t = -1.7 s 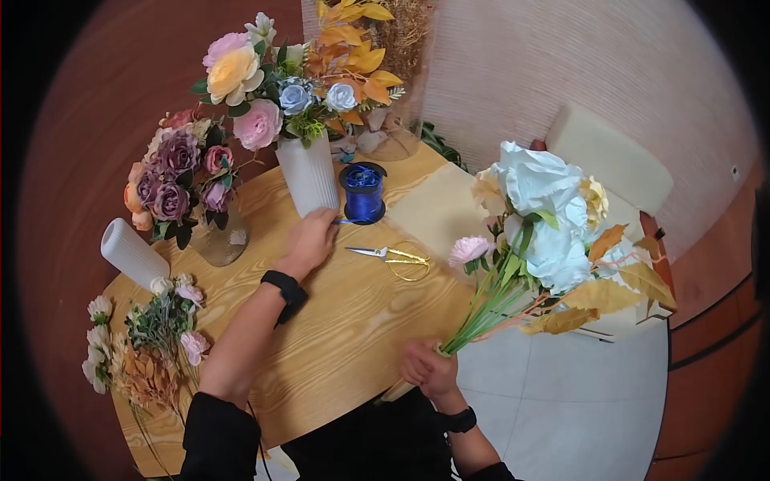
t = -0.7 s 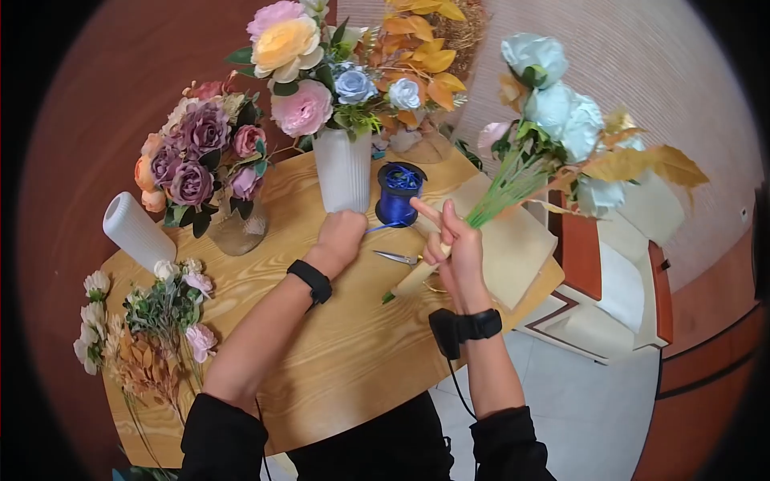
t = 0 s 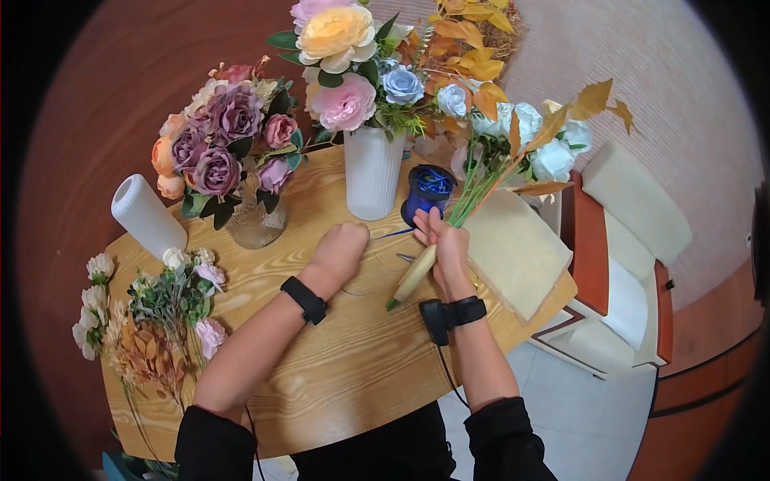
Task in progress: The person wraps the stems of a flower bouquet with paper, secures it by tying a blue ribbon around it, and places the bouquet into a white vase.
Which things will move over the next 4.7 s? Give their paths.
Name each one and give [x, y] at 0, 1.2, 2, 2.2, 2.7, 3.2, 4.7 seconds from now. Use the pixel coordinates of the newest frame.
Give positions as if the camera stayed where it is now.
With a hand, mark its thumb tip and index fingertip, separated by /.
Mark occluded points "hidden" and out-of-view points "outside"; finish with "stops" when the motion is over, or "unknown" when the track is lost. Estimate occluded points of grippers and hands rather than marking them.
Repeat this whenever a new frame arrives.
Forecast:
bouquet of pale blue flowers with paper-wrapped stems: [496, 166] [479, 168] [666, 324] [613, 266] [186, 144] hidden hidden
blue ribbon piece: [375, 238] [322, 301] [307, 281] stops
gold-handled scissors: [409, 259] [409, 259] [409, 259] [409, 259] [409, 259] [427, 264] [432, 257]
left hand: [356, 245]/[355, 241] [277, 338]/[278, 326] [354, 430]/[345, 374] [438, 467]/[437, 410] [306, 431]/[314, 433] [187, 421]/[198, 428] [175, 437]/[184, 444]
right hand: [433, 208]/[423, 214] [421, 211]/[410, 218] [503, 380]/[488, 412] [424, 412]/[419, 438] [356, 439]/[346, 382] [473, 284]/[462, 264] [425, 244]/[431, 275]

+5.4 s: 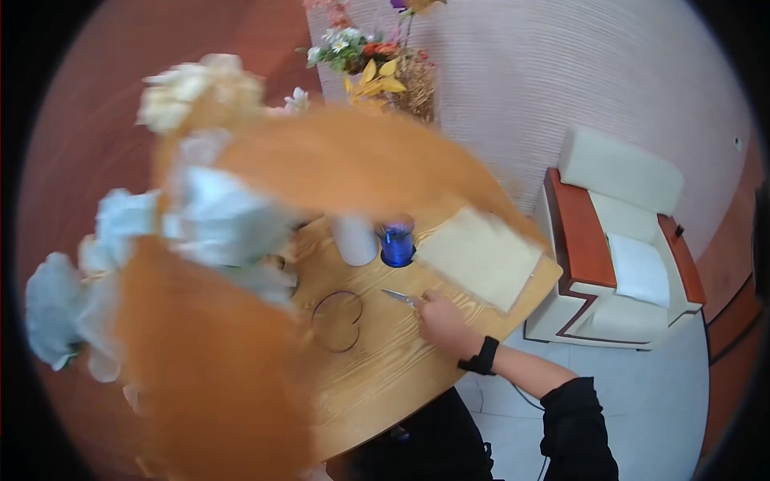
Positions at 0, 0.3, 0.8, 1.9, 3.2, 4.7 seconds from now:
bouquet of pale blue flowers with paper-wrapped stems: [199, 283] [398, 300] [562, 323] [466, 291] [489, 350] [410, 351]
blue ribbon piece: [325, 297] [325, 297] [325, 297] [325, 297] [309, 324] [355, 369]
left hand: [270, 450]/[276, 450] [353, 439]/[355, 444] [425, 432]/[420, 432] [379, 405]/[363, 401] [319, 356]/[319, 352] [336, 420]/[336, 416]
right hand: [423, 321]/[417, 304] [401, 434]/[376, 405] [437, 396]/[459, 411] [419, 424]/[425, 419] [414, 398]/[422, 389] [337, 374]/[321, 360]

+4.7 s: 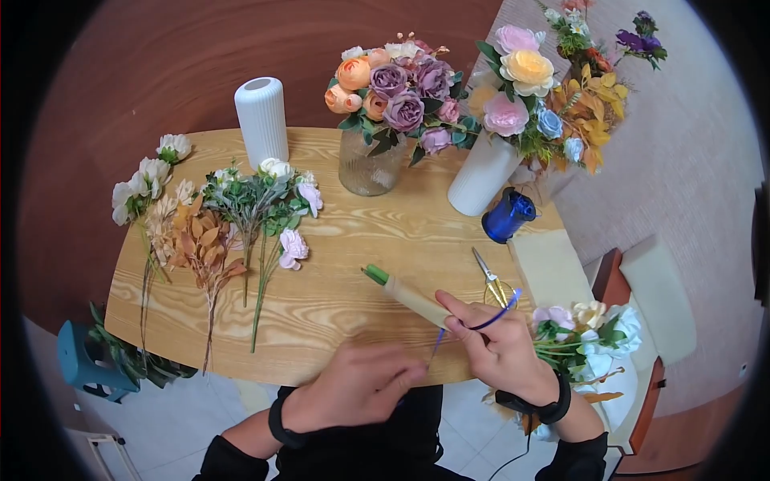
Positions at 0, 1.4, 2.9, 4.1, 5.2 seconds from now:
bouquet of pale blue flowers with paper-wrapped stems: [559, 346] [548, 372] [480, 326] [431, 333] [431, 333]
blue ribbon piece: [463, 327] [436, 391] [366, 316] [338, 309] [323, 315]
left hand: [420, 375]/[420, 371] [420, 339]/[424, 334] [350, 337]/[351, 336] [337, 324]/[342, 322] [319, 316]/[330, 322]
right hand: [453, 325]/[443, 300] [441, 415]/[447, 401] [359, 323]/[367, 329] [340, 324]/[330, 320] [332, 316]/[328, 315]

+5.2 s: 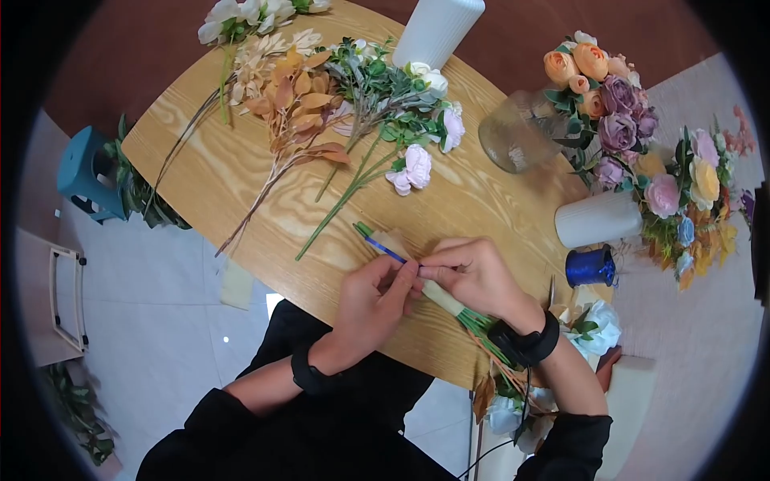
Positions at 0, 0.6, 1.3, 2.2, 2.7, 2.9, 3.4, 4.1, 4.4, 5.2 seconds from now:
blue ribbon piece: [407, 262] [412, 271] [406, 276] [408, 284] [411, 276] [402, 281] [404, 275] [410, 272] [413, 269] [391, 257]
left hand: [415, 266]/[418, 278] [406, 275]/[408, 263] [401, 281]/[406, 264] [396, 307]/[401, 303] [397, 273]/[396, 297] [390, 289]/[385, 309] [392, 304]/[399, 276] [381, 300]/[405, 294] [386, 299]/[400, 289] [391, 265]/[392, 268]
right hand: [424, 272]/[419, 268] [423, 275]/[418, 272] [422, 275]/[417, 271] [433, 248]/[427, 252] [426, 232]/[425, 239] [429, 227]/[425, 235] [425, 220]/[421, 234] [420, 227]/[422, 238] [419, 226]/[421, 241] [424, 218]/[417, 232]

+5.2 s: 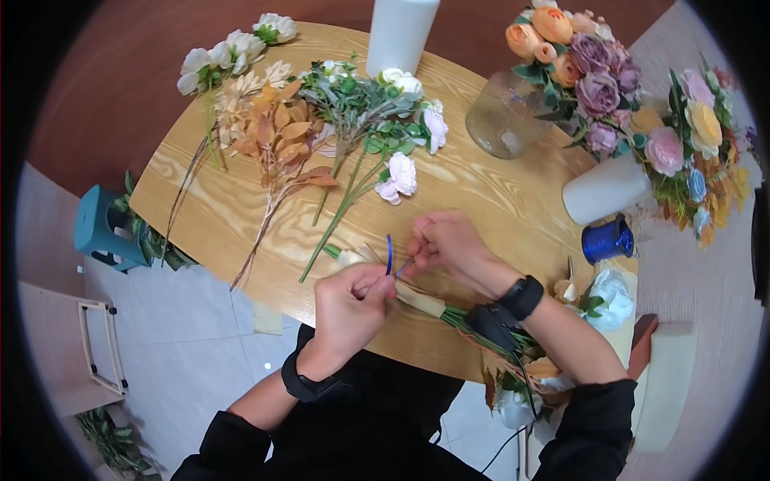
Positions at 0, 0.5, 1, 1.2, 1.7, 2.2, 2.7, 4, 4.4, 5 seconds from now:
blue ribbon piece: [390, 267] [381, 271] [374, 266] [375, 263] [370, 264] [377, 274] [379, 275] [374, 276] [368, 274] [371, 282]
left hand: [390, 275]/[392, 278] [390, 281]/[390, 275] [371, 271]/[382, 274] [370, 271]/[381, 276] [372, 271]/[381, 280] [374, 273]/[378, 283] [373, 269]/[378, 278] [377, 293]/[376, 284] [371, 290]/[370, 275] [365, 288]/[367, 275]
right hand: [418, 223]/[413, 239] [391, 270]/[383, 266] [384, 267]/[377, 252] [390, 267]/[382, 243] [383, 278]/[368, 255] [388, 274]/[378, 250] [394, 279]/[387, 274] [382, 282]/[378, 277] stops

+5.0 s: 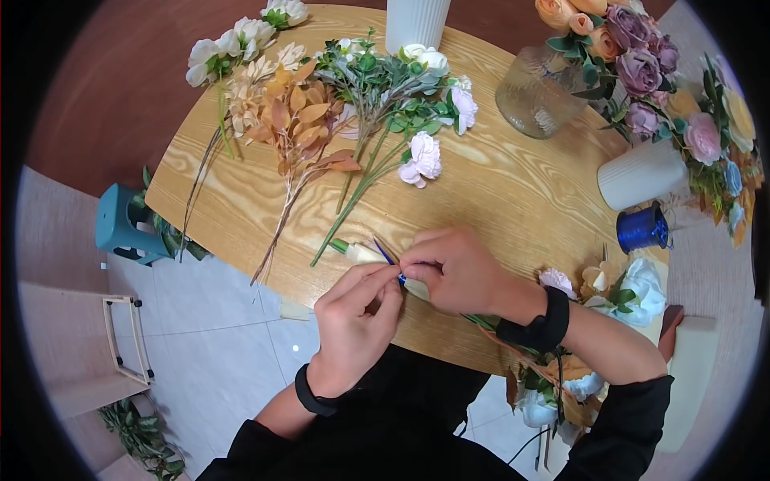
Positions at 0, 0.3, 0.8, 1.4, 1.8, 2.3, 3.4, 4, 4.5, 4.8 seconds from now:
bouquet of pale blue flowers with paper-wrapped stems: [553, 337] [553, 337] [553, 337] [553, 337] [553, 337] [582, 356] hidden hidden hidden hidden
blue ribbon piece: [399, 275] [400, 276] [399, 277] [407, 282] [412, 282] [453, 248] [302, 75] outside outside outside
left hand: [393, 281]/[395, 268] [398, 275]/[392, 267] [395, 283]/[394, 274] [398, 294]/[398, 291] [401, 308]/[400, 310] [456, 328]/[489, 288] unknown
right hand: [415, 273]/[409, 273] [416, 272]/[412, 272] [409, 272]/[404, 270] [446, 272]/[443, 272] [449, 265]/[450, 259] [569, 259]/[567, 186] [718, 380]/[719, 381] [626, 332]/[648, 321] [606, 339]/[627, 323] [609, 342]/[627, 326]

